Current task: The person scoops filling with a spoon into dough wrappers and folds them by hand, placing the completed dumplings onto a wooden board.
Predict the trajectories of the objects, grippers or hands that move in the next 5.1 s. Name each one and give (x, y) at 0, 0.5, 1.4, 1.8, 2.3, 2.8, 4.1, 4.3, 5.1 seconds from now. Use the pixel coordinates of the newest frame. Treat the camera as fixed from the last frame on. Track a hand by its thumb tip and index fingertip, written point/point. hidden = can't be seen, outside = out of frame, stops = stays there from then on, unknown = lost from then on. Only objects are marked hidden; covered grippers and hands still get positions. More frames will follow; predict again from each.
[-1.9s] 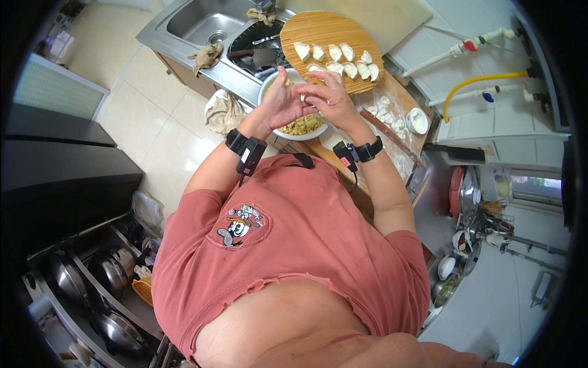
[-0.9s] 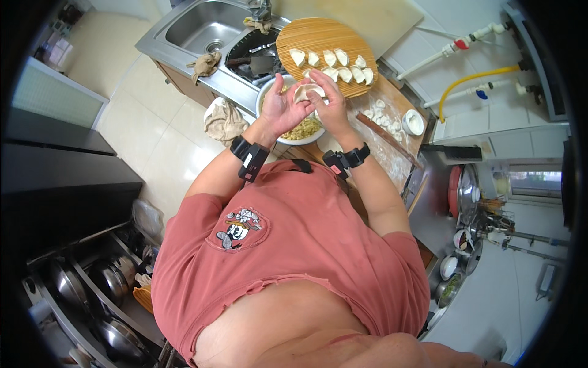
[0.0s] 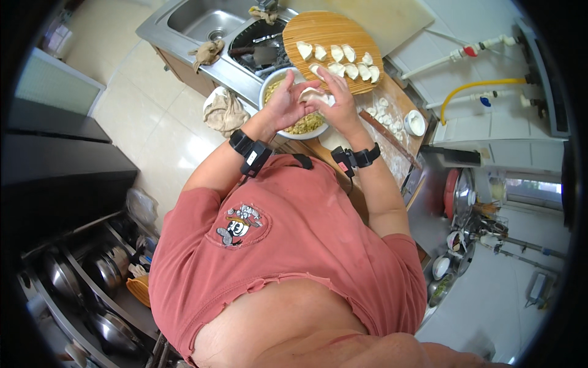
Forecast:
white folded dumpling: (315, 96) (334, 104) (372, 59) (376, 59) stops
dough wrapper / dumpling: hidden hidden (349, 139) (349, 139) (349, 139) (348, 137) (276, 98) (281, 96) (278, 102)
round dough wrapper: hidden hidden hidden hidden hidden hidden (380, 141) (383, 150) (393, 147)
round dough wrapper: hidden hidden hidden hidden hidden hidden (343, 137) (343, 137) (360, 122)
left hand: (290, 71)/(321, 84) (289, 76)/(311, 92) (258, 93)/(280, 98) (264, 87)/(282, 92) (276, 96)/(288, 101) (272, 97)/(283, 101) (269, 89)/(276, 89) (273, 88)/(279, 88) (272, 94)/(278, 93)
right hand: (313, 99)/(316, 75) (333, 102)/(331, 95) (374, 58)/(375, 55) (367, 126)/(369, 125) (357, 138)/(361, 138) (361, 136)/(364, 135) (374, 143)/(376, 141) (372, 144)/(375, 145) (365, 123)/(368, 122)

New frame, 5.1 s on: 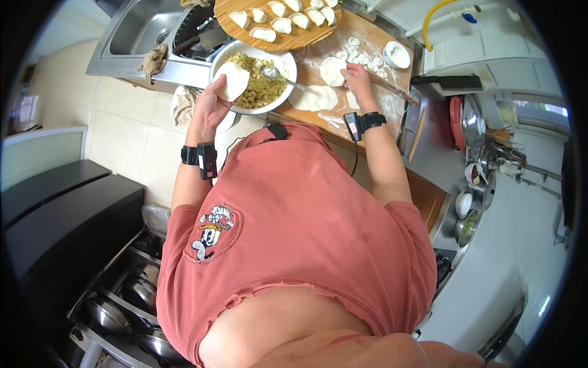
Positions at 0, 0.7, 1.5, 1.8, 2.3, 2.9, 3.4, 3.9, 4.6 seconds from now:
metal spoon: (281, 77) (281, 77) (281, 77) (281, 77) (272, 66) (275, 73) (274, 59) (258, 70) (278, 69)
dough wrapper / dumpling: (231, 81) (232, 82) (231, 83) (221, 82) (199, 93) (215, 90) (241, 79) (250, 74) (241, 69)
round dough wrapper: (322, 97) (323, 92) (305, 64) (305, 64) hidden hidden hidden hidden hidden
round dough wrapper: hidden (314, 101) (319, 95) (332, 99) (321, 100) (296, 105) (296, 105) (296, 105) hidden
left hand: (222, 75)/(231, 72) (225, 78)/(231, 74) (222, 78)/(230, 75) (210, 78)/(217, 73) (186, 90)/(193, 82) (206, 84)/(214, 79) (229, 69)/(242, 67) (236, 68)/(249, 65) (227, 58)/(244, 55)
right hand: (341, 71)/(344, 68) (330, 91)/(330, 85) (322, 90)/(320, 85) (341, 87)/(344, 84) (294, 68)/(295, 68) (293, 74)/(292, 79) (299, 62)/(294, 64) (299, 80)/(282, 69) (295, 73)/(295, 66)

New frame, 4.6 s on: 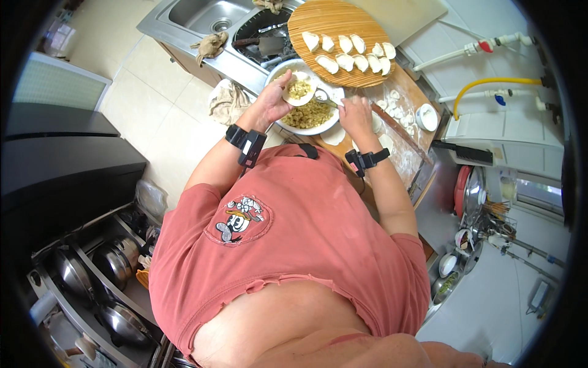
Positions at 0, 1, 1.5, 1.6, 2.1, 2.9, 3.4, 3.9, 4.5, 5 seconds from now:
dough wrapper / dumpling: (300, 88) (317, 92) (311, 96) (311, 95) (323, 78) (320, 85) (315, 77) (319, 82) (319, 78) (325, 86)
left hand: (289, 73)/(303, 75) (319, 103)/(323, 82) (321, 104)/(324, 86) (320, 103)/(323, 89) (319, 81)/(326, 71) (320, 86)/(323, 76) (322, 85)/(315, 66) (316, 76)/(321, 76) (281, 56)/(322, 70) (294, 59)/(329, 77)
right hand: (340, 108)/(342, 102) (321, 92)/(325, 86) (320, 96)/(321, 95) (322, 94)/(324, 93) (322, 86)/(333, 64) (328, 81)/(331, 68) (325, 84)/(318, 75) (319, 88)/(315, 80) (327, 82)/(322, 80) (332, 84)/(333, 80)

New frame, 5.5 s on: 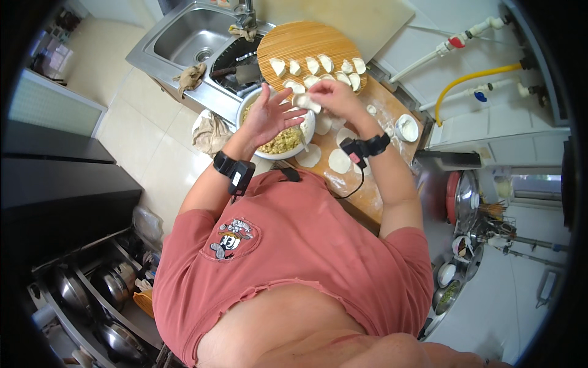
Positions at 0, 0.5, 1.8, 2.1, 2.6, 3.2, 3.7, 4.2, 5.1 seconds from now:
dough wrapper / dumpling: (307, 102) (312, 88) hidden hidden (335, 54) (335, 54) (335, 54) (332, 53) (272, 76)
round dough wrapper: (340, 161) (340, 161) (340, 161) (340, 161) (338, 146) (267, 126) (239, 123) (231, 130) (212, 137)
left hand: (265, 83)/(297, 92) (260, 97)/(286, 102) (245, 118)/(255, 119) (252, 115)/(261, 117) (270, 121)/(278, 127) (265, 118)/(272, 115) (239, 119)/(245, 117) (230, 125)/(234, 123) (211, 133)/(215, 129)
right hand: (314, 96)/(312, 90) (320, 90)/(325, 81) (369, 103)/(367, 102) (347, 160)/(352, 160) (338, 144)/(341, 135) (294, 115)/(296, 116) (359, 58)/(361, 62) (340, 58)/(337, 53) (326, 86)/(331, 98)

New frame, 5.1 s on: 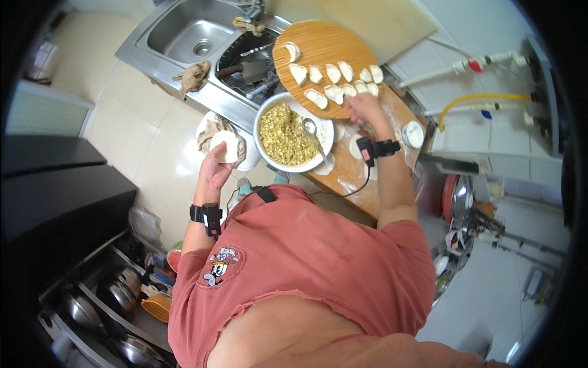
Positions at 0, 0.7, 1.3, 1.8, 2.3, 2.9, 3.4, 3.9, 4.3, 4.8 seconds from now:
round bamboo tray: (327, 69) (318, 78) stops
round dough wrapper: (224, 146) (228, 137) (235, 137) (233, 137) (238, 139) (240, 137) (240, 137) (243, 136) (243, 138) (239, 141)
white folded dumpling: (298, 73) (298, 73) (298, 73) (298, 73) (298, 73) (298, 73) (298, 73) (298, 73) (298, 73) (310, 102)
white folded dumpling: (316, 98) (316, 98) (316, 98) (316, 98) (316, 98) (316, 98) (316, 98) (353, 111) stops
white folded dumpling: (334, 94) (334, 94) (334, 94) (334, 94) (334, 94) (355, 96) (362, 98) stops
white folded dumpling: (361, 87) (361, 87) (361, 87) (362, 75) (366, 76) stops
left hand: (224, 143)/(226, 137) (227, 132)/(230, 129) (234, 132)/(237, 128) (231, 133)/(234, 129) (237, 134)/(239, 129) (239, 132)/(243, 128) (238, 131)/(243, 127) (243, 131)/(246, 127) (242, 132)/(245, 129) (239, 135)/(242, 132)
right hand: (344, 94)/(348, 105) (365, 107)/(360, 109) (357, 110)/(350, 114) (369, 76)/(372, 74) (369, 81)/(370, 81) (360, 92)/(361, 91) (366, 98)/(368, 95) (358, 109)/(358, 107) (336, 98)/(340, 95) (320, 104)/(324, 102)

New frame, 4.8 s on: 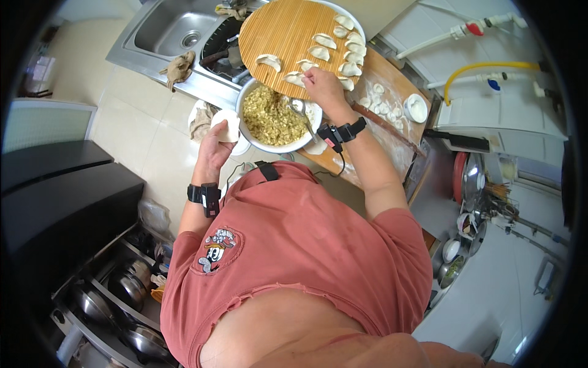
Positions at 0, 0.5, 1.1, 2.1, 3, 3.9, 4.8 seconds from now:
dough wrapper / dumpling: (269, 61) (269, 61) (269, 61) (269, 61) (269, 61) (334, 24) hidden
round dough wrapper: (225, 126) (229, 122) (231, 122) (231, 120) (229, 124) (222, 131) (238, 119)
white folded dumpling: (295, 79) (322, 87) stops
white folded dumpling: (308, 65) (308, 65) (321, 71) stops
white folded dumpling: (324, 40) (324, 40) (324, 40) (328, 47) (332, 52) stops
left hand: (224, 120)/(228, 116) (228, 117)/(233, 114) (229, 117)/(233, 113) (230, 114)/(234, 111) (229, 119)/(233, 114) (219, 127)/(221, 122) (231, 114)/(239, 111)
right hand: (305, 80)/(310, 78) (332, 75)/(336, 75) (328, 62)/(331, 63) (334, 46)/(339, 48) (339, 35)/(341, 31) (336, 26)/(335, 21) (356, 135)/(356, 135)

